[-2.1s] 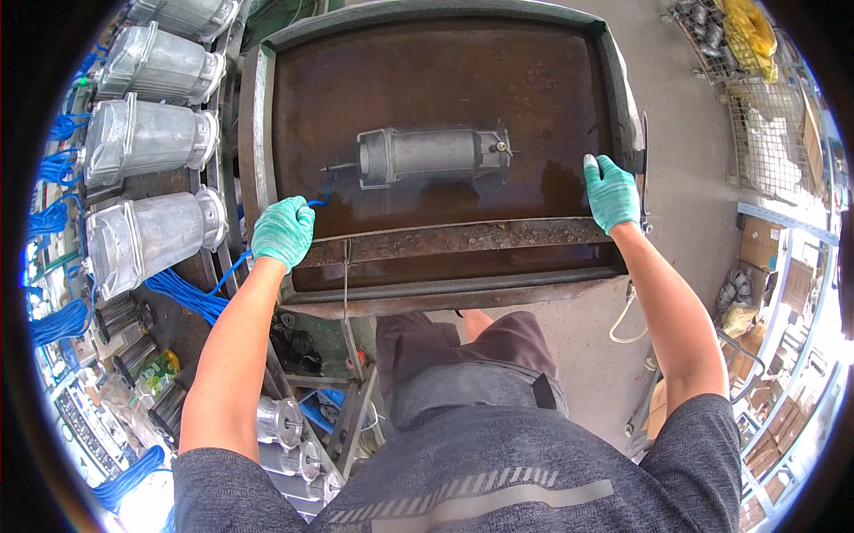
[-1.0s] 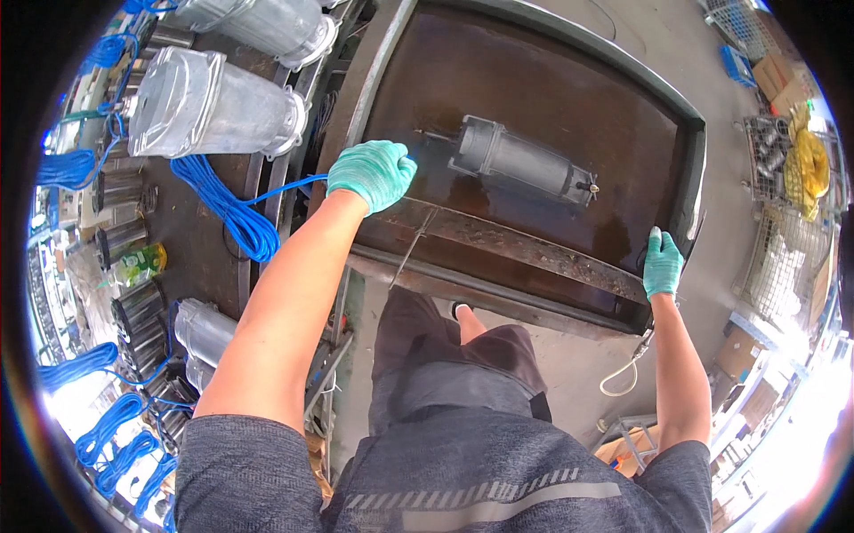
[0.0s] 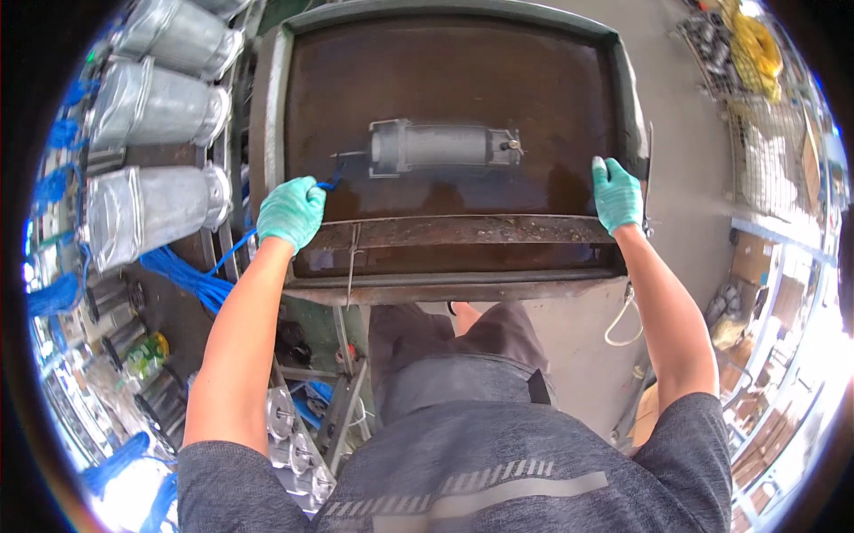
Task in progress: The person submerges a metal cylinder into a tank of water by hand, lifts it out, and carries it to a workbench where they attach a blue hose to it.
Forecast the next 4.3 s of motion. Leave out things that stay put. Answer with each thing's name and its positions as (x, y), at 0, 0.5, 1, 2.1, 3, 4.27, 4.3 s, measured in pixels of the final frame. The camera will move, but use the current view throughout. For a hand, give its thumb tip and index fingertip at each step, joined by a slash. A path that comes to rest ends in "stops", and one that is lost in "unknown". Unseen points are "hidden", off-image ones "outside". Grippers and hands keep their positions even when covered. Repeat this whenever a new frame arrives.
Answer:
left hand: (314, 188)/(309, 194) (299, 191)/(297, 194) (293, 191)/(293, 201) (293, 190)/(293, 202) (319, 187)/(315, 194) (330, 185)/(329, 191) (329, 185)/(328, 191)
right hand: (597, 159)/(601, 172) (594, 157)/(596, 170) (596, 157)/(595, 169) (597, 157)/(596, 169) (589, 161)/(598, 168) (519, 138)/(537, 146) (517, 136)/(535, 145)

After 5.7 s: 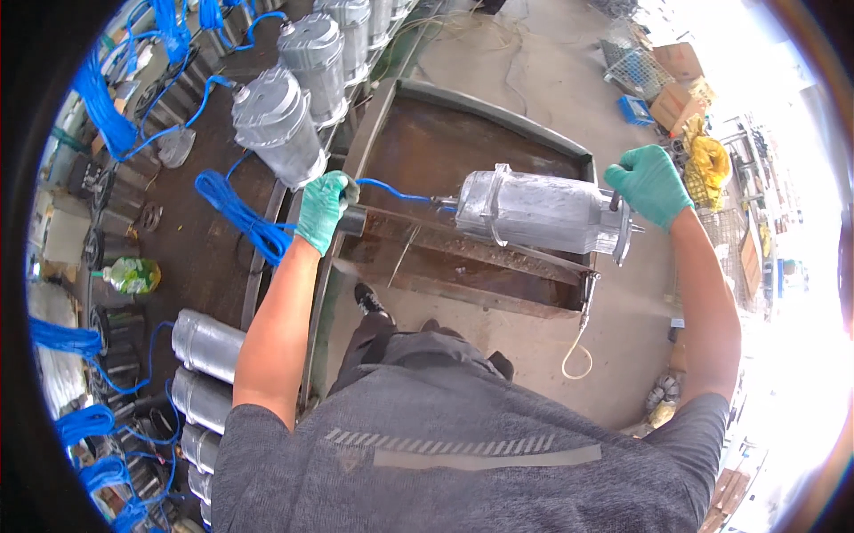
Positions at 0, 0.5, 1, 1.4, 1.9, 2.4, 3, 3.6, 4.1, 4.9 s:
silver metal cylinder (pump housing): (536, 213) (469, 255) (451, 264) (444, 262) (447, 263) (457, 264) (447, 263) stops
left hand: (343, 177)/(352, 192) (259, 205)/(273, 214) (279, 281)/(277, 298) (327, 288)/(319, 286) (359, 291)/(354, 297) (362, 264)/(362, 237) (365, 235)/(355, 241) (356, 236)/(358, 240) (344, 246)/(349, 235) (351, 235)/(352, 236)
right hand: (614, 171)/(626, 186) (552, 240)/(551, 246) (522, 261)/(527, 263) (517, 266)/(524, 261) (520, 265)/(530, 259) (524, 266)/(533, 266) (516, 267)/(525, 266) (511, 270)/(515, 265) (510, 260)/(515, 262) (514, 266)/(520, 265)

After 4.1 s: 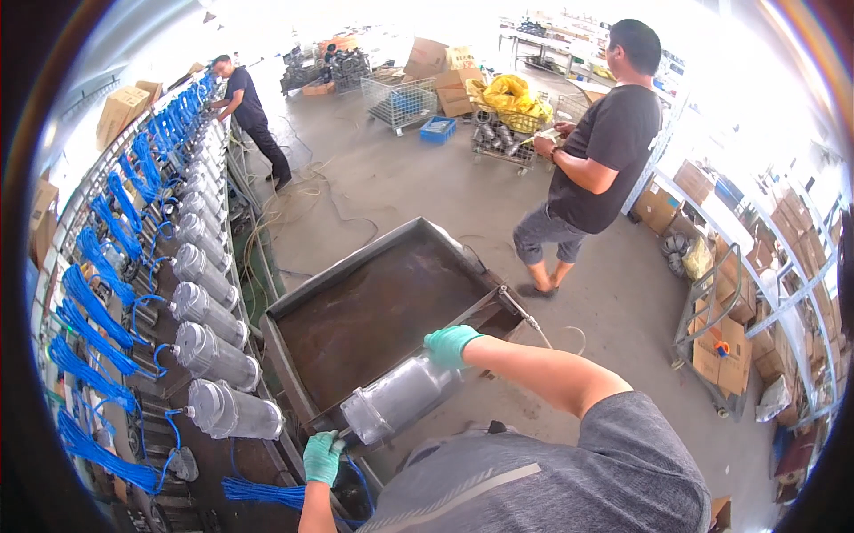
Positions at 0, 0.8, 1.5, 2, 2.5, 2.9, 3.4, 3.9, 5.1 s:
left hand: (340, 445)/(335, 436) (338, 435)/(339, 434) (324, 432)/(333, 447) (333, 445)/(337, 455) (349, 453)/(339, 440) (335, 443)/(333, 434) (350, 452)/(351, 443) (353, 455)/(354, 446) (355, 453)/(356, 448)
right hand: (425, 357)/(434, 352) (434, 356)/(441, 350) (437, 347)/(445, 338) (435, 351)/(444, 336) (439, 357)/(450, 347) (452, 358)/(449, 358) (443, 365)/(441, 351) (451, 367)/(452, 354) (445, 356)/(454, 348)

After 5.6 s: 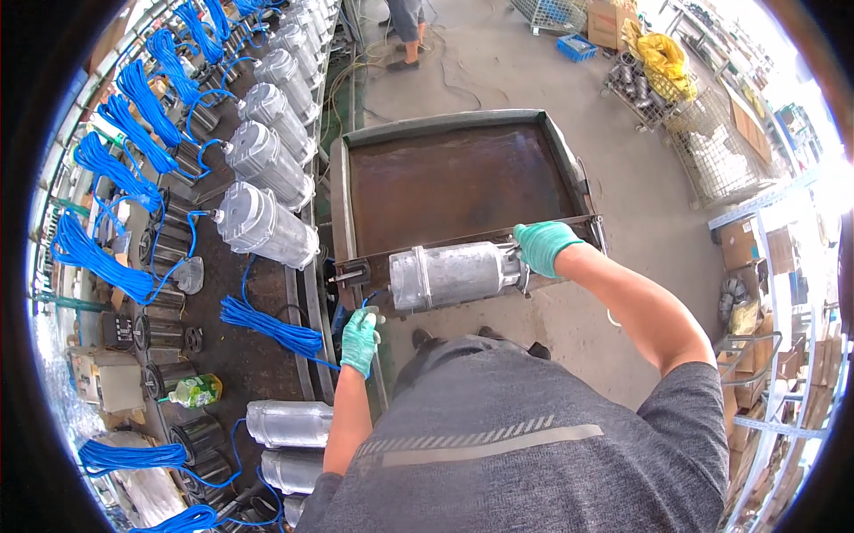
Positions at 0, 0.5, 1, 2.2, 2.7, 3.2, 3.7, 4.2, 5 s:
silver metal cylinder (pump housing): (451, 274) (451, 275) (451, 276) (451, 275) (417, 298) (260, 373) (273, 365) (274, 373) (274, 373)
coiled blue cable: (272, 328) (272, 328) (272, 328) (233, 351) (167, 286) (105, 363) (128, 405) (152, 387) (97, 399)
left hand: (371, 315)/(376, 310) (371, 316)/(376, 310) (364, 327)/(365, 321) (233, 363)/(240, 345) (94, 301)/(91, 253) (55, 353)/(49, 323) (143, 397)/(122, 385) (202, 403)/(173, 401) (128, 400)/(112, 398)
right hand: (530, 252)/(527, 238) (522, 253)/(515, 245) (602, 220)/(604, 223) (524, 243)/(523, 250) (513, 248)/(506, 257) (357, 317)/(361, 325) (324, 353)/(336, 348) (351, 343)/(359, 346) (388, 276)/(398, 289)

